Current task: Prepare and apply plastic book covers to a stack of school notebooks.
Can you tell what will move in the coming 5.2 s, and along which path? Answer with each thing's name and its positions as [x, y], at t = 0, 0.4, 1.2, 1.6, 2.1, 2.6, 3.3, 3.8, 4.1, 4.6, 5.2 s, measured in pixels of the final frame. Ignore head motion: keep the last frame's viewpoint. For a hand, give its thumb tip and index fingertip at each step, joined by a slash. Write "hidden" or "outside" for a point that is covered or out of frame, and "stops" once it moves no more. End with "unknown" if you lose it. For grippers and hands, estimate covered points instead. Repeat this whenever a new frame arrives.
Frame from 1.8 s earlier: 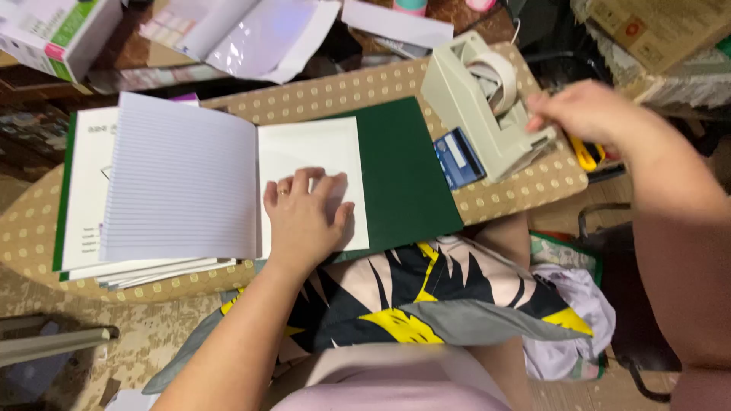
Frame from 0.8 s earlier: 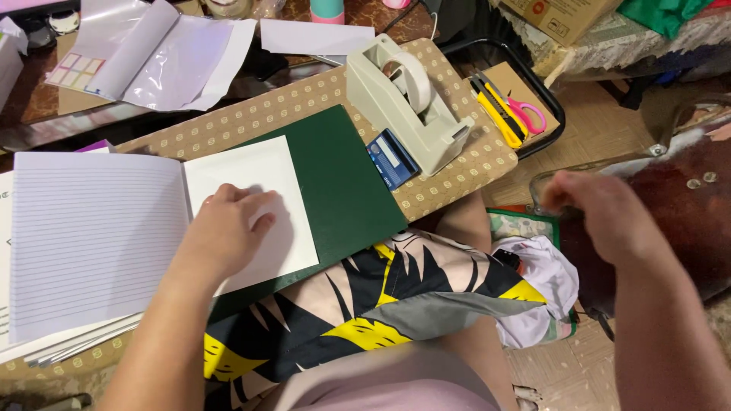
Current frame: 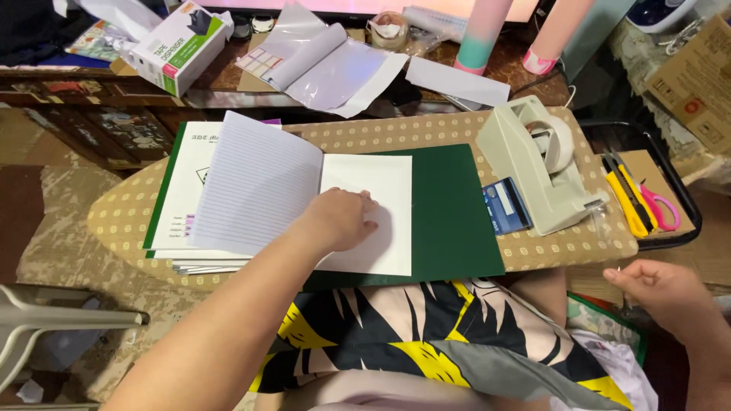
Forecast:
strip of clear tape: [602, 234] [600, 235] [509, 277] [465, 235] [415, 229] [433, 225] [415, 225] [396, 224] [396, 224] [402, 225] [402, 225]
left hand: [373, 226]/[371, 205] [377, 226]/[368, 209] [378, 218]/[368, 212] [380, 237]/[389, 228] [378, 239]/[389, 223] [386, 231]/[381, 230] [377, 242]/[394, 226] [377, 233]/[380, 232] [380, 233]/[379, 233] [379, 234]/[382, 225] [384, 235]/[388, 221]
right hand: [610, 275]/[622, 286] [604, 275]/[613, 286] [556, 254]/[522, 285] [539, 181]/[485, 238] [506, 174]/[445, 221] [513, 176]/[466, 224] [506, 167]/[459, 214] [478, 167]/[434, 213] [479, 166]/[434, 213] [479, 171]/[440, 216] [481, 175]/[441, 219]

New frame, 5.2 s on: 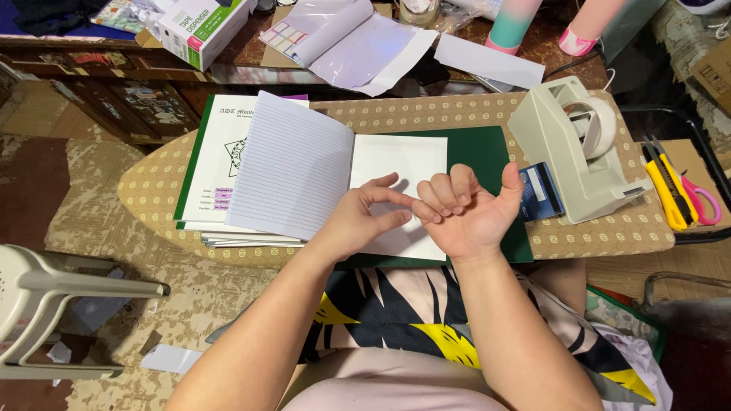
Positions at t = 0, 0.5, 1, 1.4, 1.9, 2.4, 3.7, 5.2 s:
white school notebook with green spine: [342, 183] [342, 183] [342, 183] [342, 183] [340, 159] [340, 172] [348, 177] [348, 177]
strip of clear tape: [428, 209] [418, 210] [429, 218] [419, 222] [422, 200] [425, 219] [398, 242] [397, 250]
left hand: [409, 218]/[413, 205] [407, 222]/[400, 222] [390, 227]/[386, 223] [384, 235]/[386, 225] [392, 206]/[387, 198] [385, 232]/[375, 226] [344, 248]/[363, 227] [343, 252]/[358, 222]
right hand: [515, 160]/[470, 204] [517, 160]/[471, 204] [464, 217]/[467, 220] [463, 230]/[450, 199] [467, 189]/[432, 183] [427, 195]/[451, 210] [447, 243]/[445, 235] [447, 250]/[460, 229]

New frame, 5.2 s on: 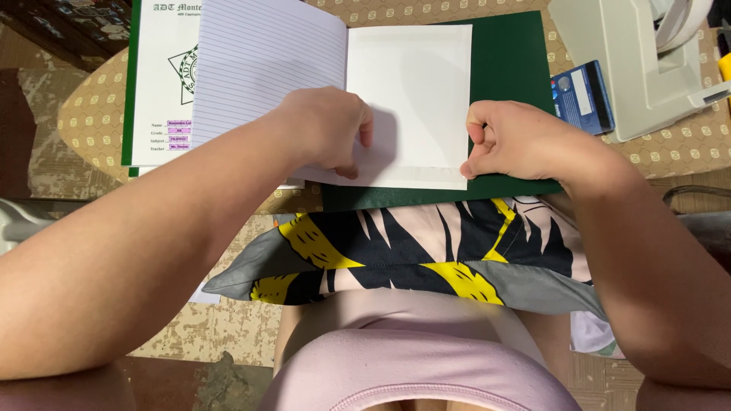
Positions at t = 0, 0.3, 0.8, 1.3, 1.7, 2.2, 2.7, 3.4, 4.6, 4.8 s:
white school notebook with green spine: [343, 82] [343, 82] [343, 82] [343, 82] [343, 82] [343, 82] [343, 82] [343, 82] [336, 105] [334, 111]
blue plastic card: [581, 99] [581, 99] [581, 99] [581, 99] [581, 99] [581, 99] [581, 99] [581, 99] [581, 99] [563, 125]
left hand: [346, 180]/[361, 144] [348, 178]/[346, 159] [345, 177]/[338, 163] [340, 175]/[339, 157] [343, 178]/[339, 159] [344, 179]/[344, 154] [342, 173]/[340, 152] [359, 142]/[354, 124] [401, 241]/[372, 168] [393, 238]/[370, 170]
right hand: [467, 170]/[483, 146] [467, 175]/[486, 149] [467, 178]/[471, 163] [466, 181]/[474, 159] [465, 180]/[484, 160] [462, 181]/[484, 166] [461, 179]/[478, 163] [429, 178]/[426, 160] [549, 127]/[558, 69] [586, 121]/[557, 78]

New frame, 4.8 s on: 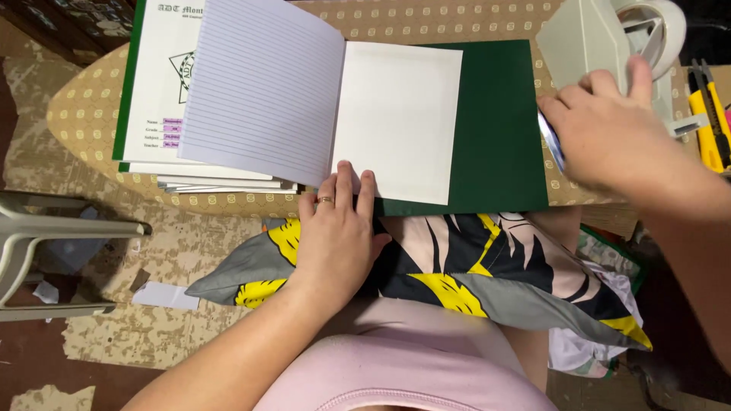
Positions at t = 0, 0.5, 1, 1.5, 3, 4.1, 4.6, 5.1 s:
white school notebook with green spine: [333, 112] [335, 107] [335, 107] [335, 107] [424, 112] [427, 178] [385, 252] [341, 278]
blue plastic card: [551, 139] [491, 161] [388, 173] [358, 166] [470, 197] [540, 151] stops
yellow utility knife: [710, 120] [710, 120] [710, 120] [710, 120] [710, 120] [710, 120] [719, 89] [663, 103]
left hand: [383, 240]/[365, 172] [379, 241]/[361, 176] [363, 251]/[359, 216] [341, 245]/[321, 205] [392, 192]/[407, 120] [389, 139]/[393, 132] [390, 171]/[365, 186] [335, 154]/[334, 194]
right hand: [573, 139]/[547, 96] [510, 134]/[503, 127] [405, 173]/[404, 137] [360, 164]/[370, 136] [464, 158]/[469, 130] outside [689, 112]/[703, 114] unknown

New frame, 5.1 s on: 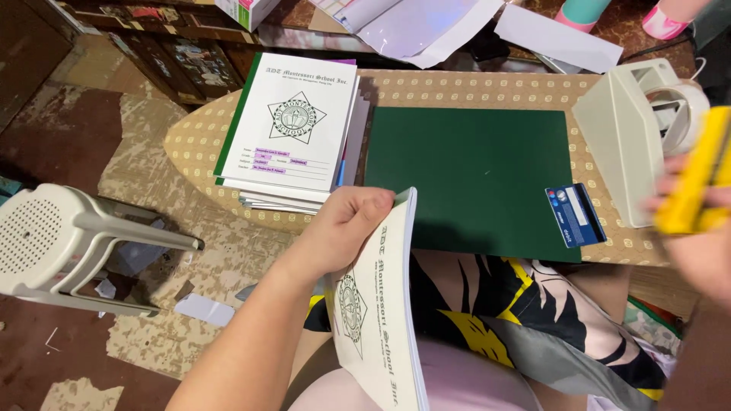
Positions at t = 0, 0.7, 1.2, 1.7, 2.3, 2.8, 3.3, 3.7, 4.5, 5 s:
white school notebook with green spine: [375, 308] [370, 283] [360, 301] [352, 309] [354, 316] [358, 316] [358, 313] [356, 314] [352, 316] [353, 320]
yellow utility knife: [703, 181] [495, 206] [497, 205] [475, 241] [458, 244] [468, 223] [476, 216] [465, 226] [479, 253] [462, 252]
left hand: [384, 197]/[377, 231] [375, 175]/[358, 204] [380, 197]/[364, 225] [387, 230]/[343, 239] [394, 246]/[346, 248] [401, 250]/[351, 247] [405, 238]/[366, 246] [406, 238]/[367, 247] [397, 247]/[384, 232] [403, 261]/[386, 244]

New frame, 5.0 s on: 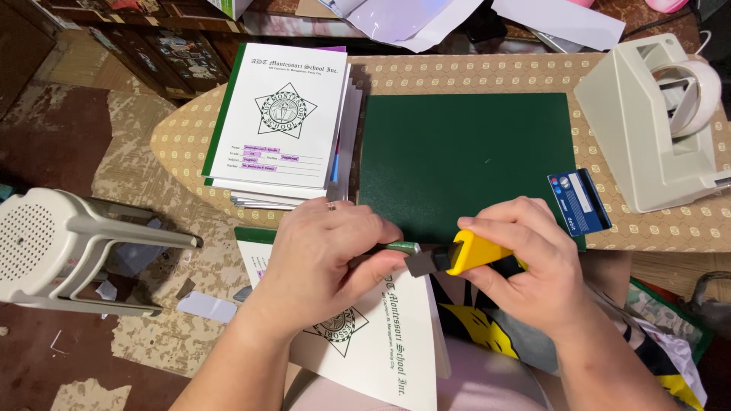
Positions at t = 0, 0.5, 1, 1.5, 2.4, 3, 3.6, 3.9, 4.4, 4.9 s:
white school notebook with green spine: [356, 325] [357, 325] [352, 321] [352, 327] [430, 265] [413, 332] [379, 300] [384, 304] [383, 309] [386, 311]
yellow utility knife: [471, 252] [468, 250] [484, 228] [486, 219] [559, 204] [448, 255] [510, 190] [486, 224] [481, 224] [481, 230]
left hand: [406, 263]/[387, 245] [405, 262]/[387, 243] [402, 255]/[384, 240] [410, 251]/[390, 238] [332, 212]/[357, 211] [356, 262]/[395, 258] [375, 180]/[379, 219] [381, 185]/[375, 224] [389, 197]/[364, 232] [396, 205]/[365, 236]
right hand: [459, 268]/[468, 223] [455, 266]/[469, 221] [458, 251]/[472, 208] [443, 233]/[435, 217] [515, 213]/[517, 208] [429, 255]/[419, 261] [515, 206]/[504, 172] [479, 243]/[480, 195] [470, 244]/[473, 197] [472, 248]/[473, 202]

